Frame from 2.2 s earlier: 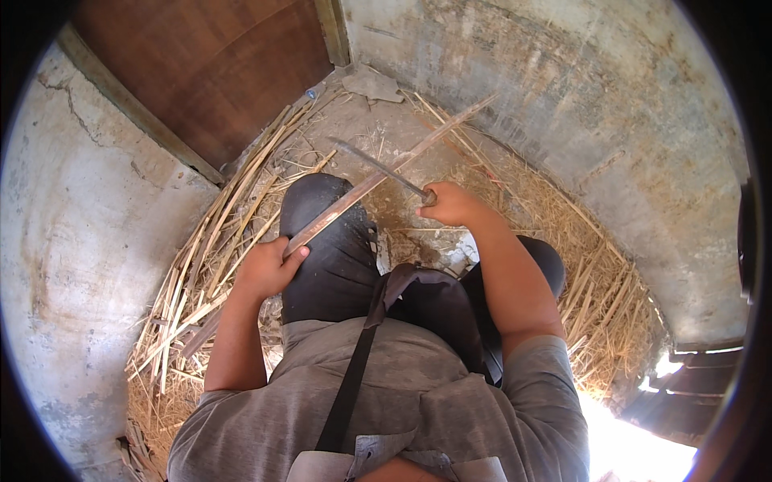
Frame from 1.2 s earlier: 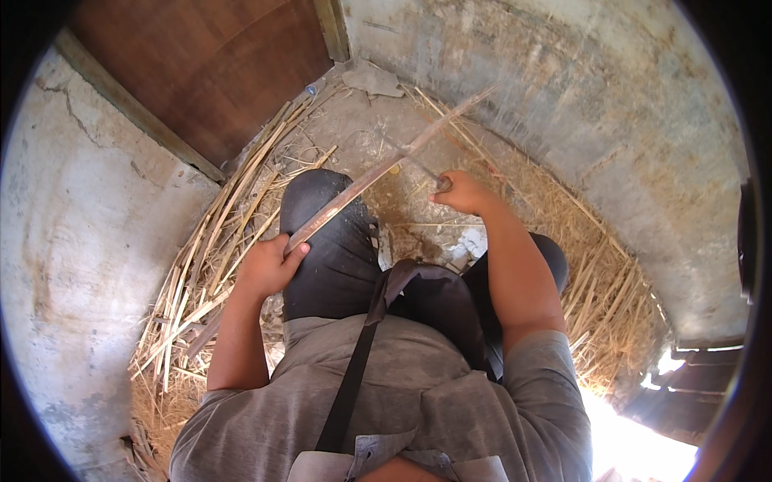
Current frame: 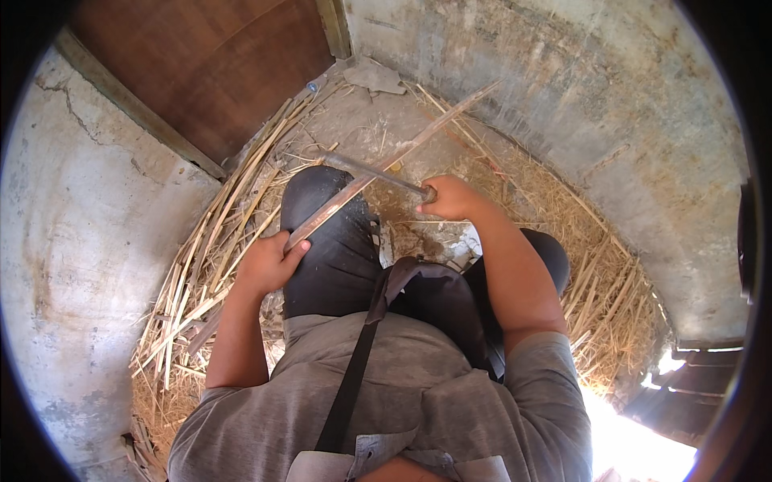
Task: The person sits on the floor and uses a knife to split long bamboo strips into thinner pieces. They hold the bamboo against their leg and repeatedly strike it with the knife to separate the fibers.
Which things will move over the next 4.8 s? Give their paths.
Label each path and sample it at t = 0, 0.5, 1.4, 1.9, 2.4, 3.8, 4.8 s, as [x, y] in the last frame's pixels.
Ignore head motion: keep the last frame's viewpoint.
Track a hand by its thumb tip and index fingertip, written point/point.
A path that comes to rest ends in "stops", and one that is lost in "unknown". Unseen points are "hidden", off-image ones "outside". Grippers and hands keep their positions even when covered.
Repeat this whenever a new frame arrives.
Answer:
long knife: [381, 175] [386, 159] [386, 160] [386, 160] [386, 159] [413, 167] [358, 201]
right hand: [419, 212]/[424, 191] [422, 207]/[431, 190] [421, 206]/[429, 189] [421, 206]/[428, 189] [421, 205]/[428, 190] [424, 198]/[433, 179] [408, 225]/[413, 205]

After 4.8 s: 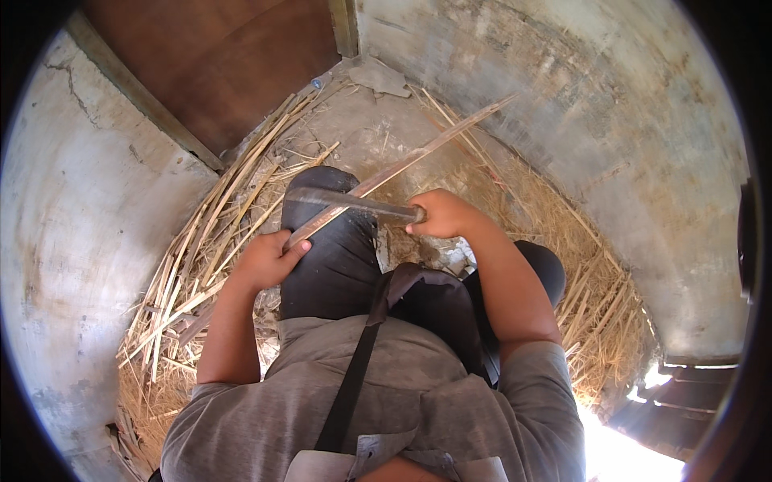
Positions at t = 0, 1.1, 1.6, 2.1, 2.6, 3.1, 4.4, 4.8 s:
long knife: [359, 204] [395, 168] [407, 155] [379, 172] [381, 172] [382, 171] [436, 166] [403, 176]
right hand: [409, 231]/[414, 211] [421, 212]/[431, 192] [431, 205]/[442, 187] [416, 219]/[423, 196] [417, 218]/[424, 200] [420, 217]/[426, 197] [442, 199]/[454, 182] [425, 214]/[433, 195]

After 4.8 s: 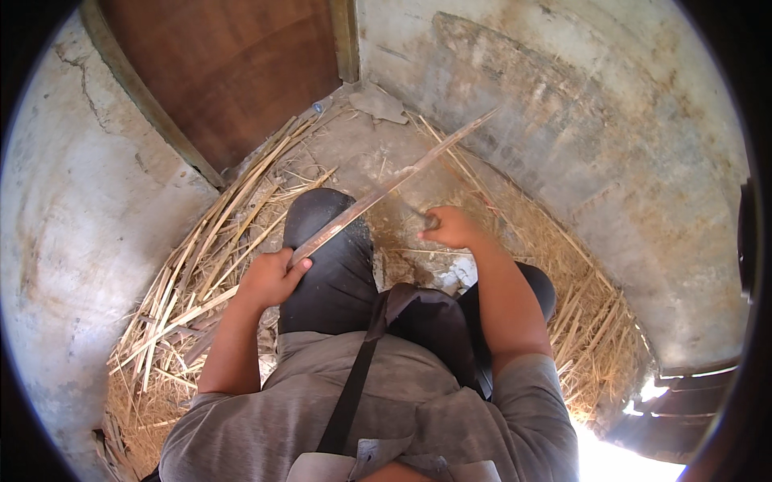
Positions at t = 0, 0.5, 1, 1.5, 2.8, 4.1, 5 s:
long knife: [401, 200] [362, 215] [417, 178] [390, 196] [385, 197] [430, 172] [386, 196]
right hand: [420, 237]/[429, 219] [407, 252]/[413, 231] [431, 225]/[445, 207] [422, 236]/[430, 218] [418, 240]/[425, 225] [439, 222]/[450, 208] [416, 240]/[424, 221]

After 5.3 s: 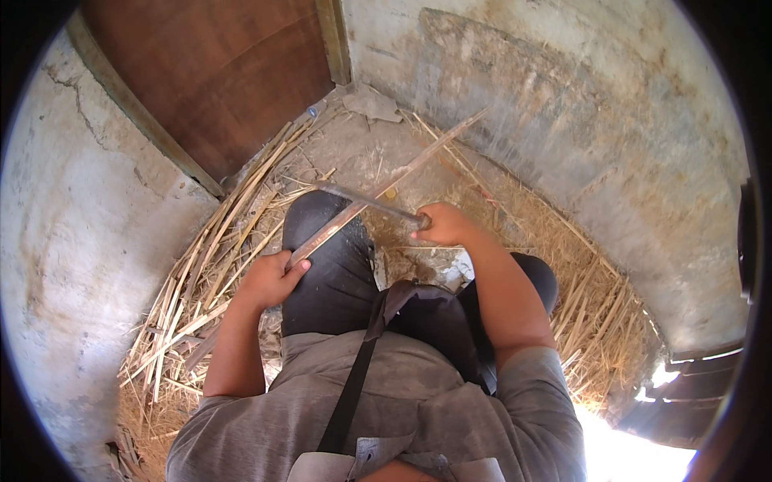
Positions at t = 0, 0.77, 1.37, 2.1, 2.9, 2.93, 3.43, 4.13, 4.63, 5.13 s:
long knife: [374, 204] [390, 189] [384, 191] [385, 186] [388, 196] [377, 204] [389, 193] [380, 201] [413, 176] [398, 184]
right hand: [415, 237]/[420, 217] [421, 229]/[429, 211] [419, 232]/[427, 215] [417, 231]/[425, 218] [422, 233]/[428, 216] [419, 237]/[424, 220] [421, 232]/[429, 214] [413, 238]/[421, 220] [430, 218]/[443, 205] [423, 225]/[434, 210]

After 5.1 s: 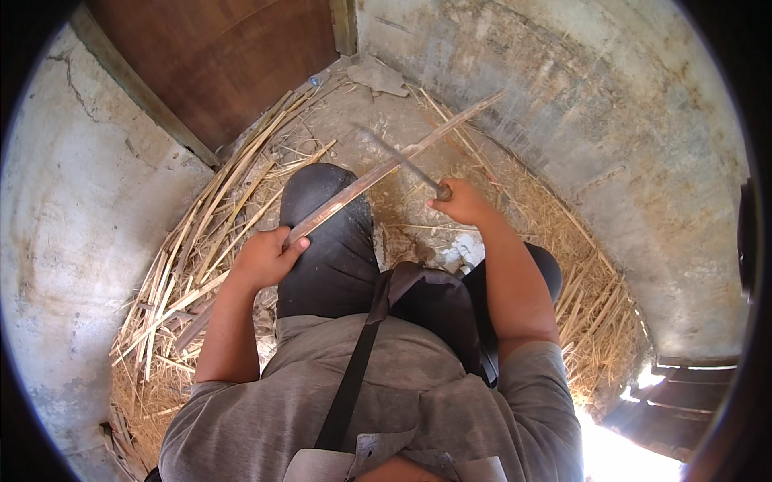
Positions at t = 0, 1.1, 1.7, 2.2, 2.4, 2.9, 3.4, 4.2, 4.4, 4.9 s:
long knife: [404, 160] [409, 153] [396, 159] [391, 162] [391, 162] [389, 165] [388, 164] [395, 165] [371, 184] [387, 179]
right hand: [429, 205]/[440, 190] [429, 201]/[441, 186] [427, 207]/[437, 190] [422, 209]/[431, 191] [423, 209]/[432, 191] [422, 212]/[431, 194] [420, 211]/[429, 196] [425, 209]/[434, 190] [414, 220]/[421, 199] [420, 217]/[429, 201]

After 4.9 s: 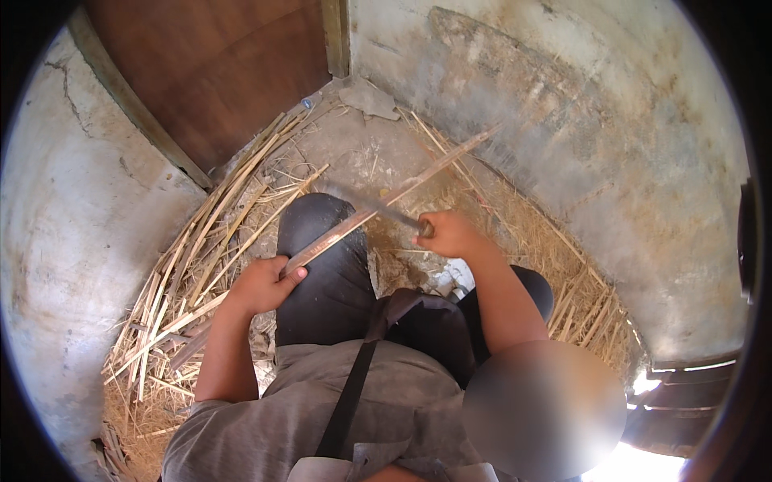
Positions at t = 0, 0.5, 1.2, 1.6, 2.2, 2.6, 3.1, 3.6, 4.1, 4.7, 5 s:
long knife: [381, 207] [396, 191] [398, 187] [385, 199] [379, 205] [383, 203] [382, 201] [385, 203] [361, 222] [374, 211] [401, 185]
right hand: [415, 244]/[423, 228] [422, 236]/[432, 221] [422, 232]/[433, 217] [415, 237]/[426, 224] [411, 245]/[419, 230] [414, 243]/[424, 231] [414, 243]/[422, 230] [419, 237]/[428, 221] [408, 254]/[412, 238] [415, 248]/[421, 232] [424, 233]/[434, 220]

